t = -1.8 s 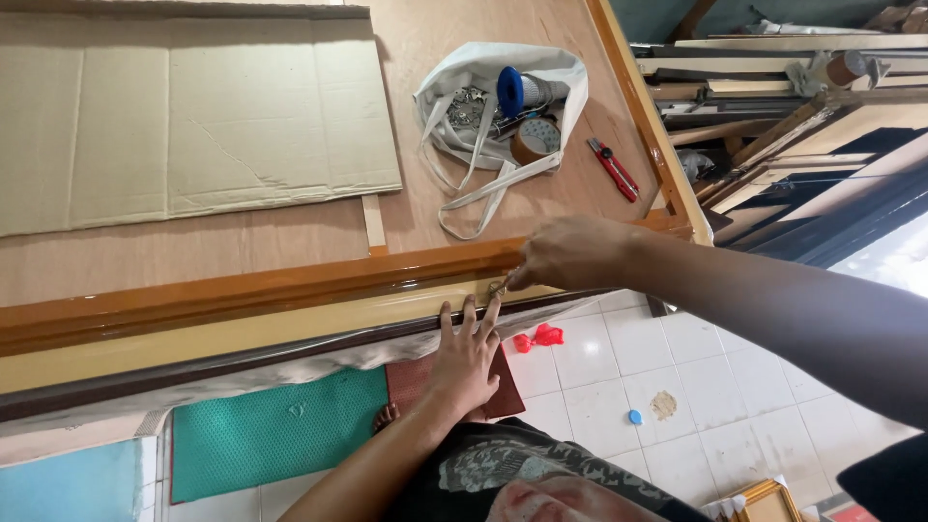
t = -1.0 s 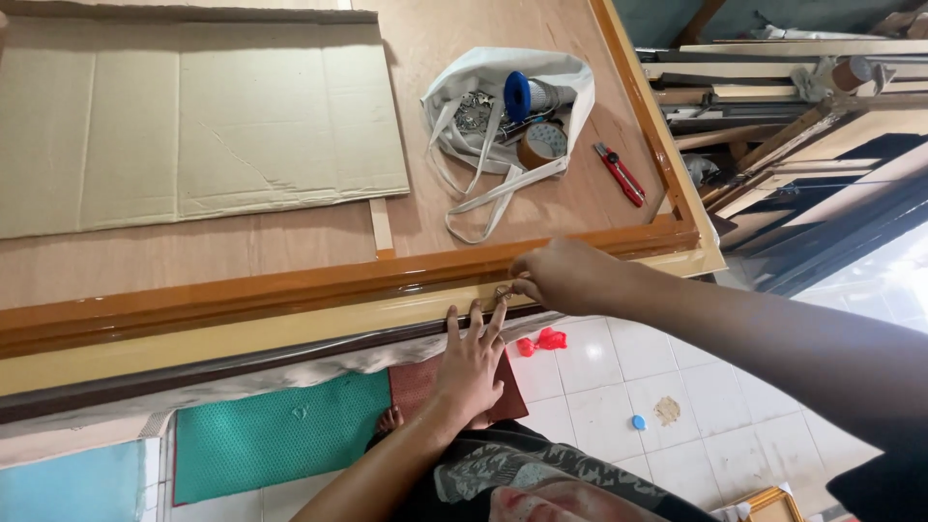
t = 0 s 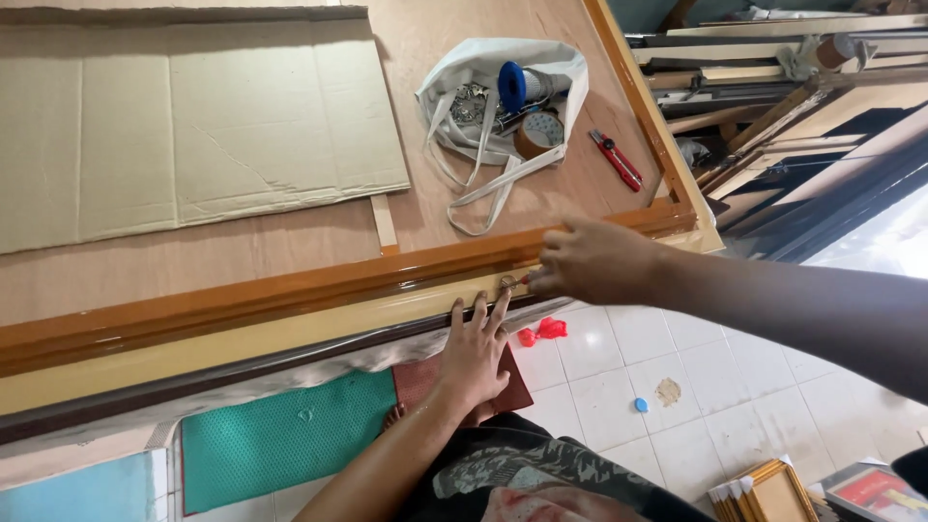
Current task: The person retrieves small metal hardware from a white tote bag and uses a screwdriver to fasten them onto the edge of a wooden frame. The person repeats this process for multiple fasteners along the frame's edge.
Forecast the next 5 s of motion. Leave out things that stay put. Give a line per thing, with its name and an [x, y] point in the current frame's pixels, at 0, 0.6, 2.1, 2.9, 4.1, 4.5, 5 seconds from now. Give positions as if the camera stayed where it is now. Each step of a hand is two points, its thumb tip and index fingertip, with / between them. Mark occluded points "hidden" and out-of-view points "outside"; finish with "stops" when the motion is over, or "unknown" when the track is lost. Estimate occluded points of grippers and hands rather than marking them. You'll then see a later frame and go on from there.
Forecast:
right hand: [554, 281]/[539, 286] [550, 283]/[538, 284] [535, 297]/[516, 306] [521, 271]/[512, 266] [517, 280]/[512, 282] [542, 263]/[527, 279] [522, 280]/[509, 255]

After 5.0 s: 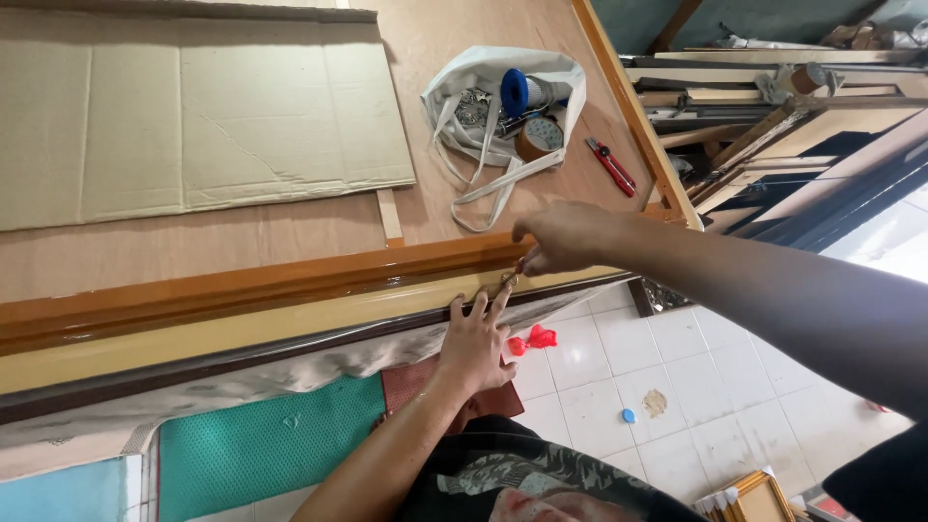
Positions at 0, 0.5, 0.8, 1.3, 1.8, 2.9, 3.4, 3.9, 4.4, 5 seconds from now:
right hand: [530, 271]/[517, 248] [513, 264]/[518, 272] [543, 263]/[544, 279] [541, 276]/[526, 262] [509, 269]/[502, 262] [535, 272]/[540, 287] [555, 267]/[526, 267] [526, 268]/[519, 267] [533, 270]/[523, 272] [524, 275]/[523, 278]

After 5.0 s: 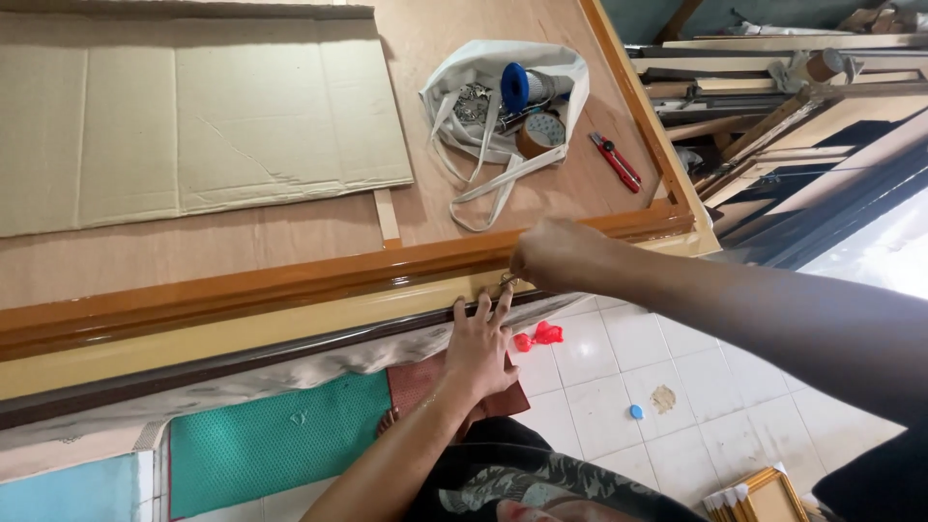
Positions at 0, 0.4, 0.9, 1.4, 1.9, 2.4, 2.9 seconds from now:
screwdriver with red and clear handle: [516, 277] [523, 273] [520, 270] [513, 278] [520, 274] [574, 235] [622, 247]
left hand: [515, 373]/[501, 332] [513, 374]/[500, 333] [514, 371]/[501, 331] [517, 373]/[504, 333] [520, 371]/[505, 333] [518, 340]/[514, 320] [532, 312]/[525, 278]
right hand: [520, 277]/[520, 280] [562, 259]/[533, 280] [539, 274]/[520, 269] [518, 273]/[503, 282] [534, 284]/[516, 286] [601, 220]/[597, 242] [605, 267]/[592, 249]

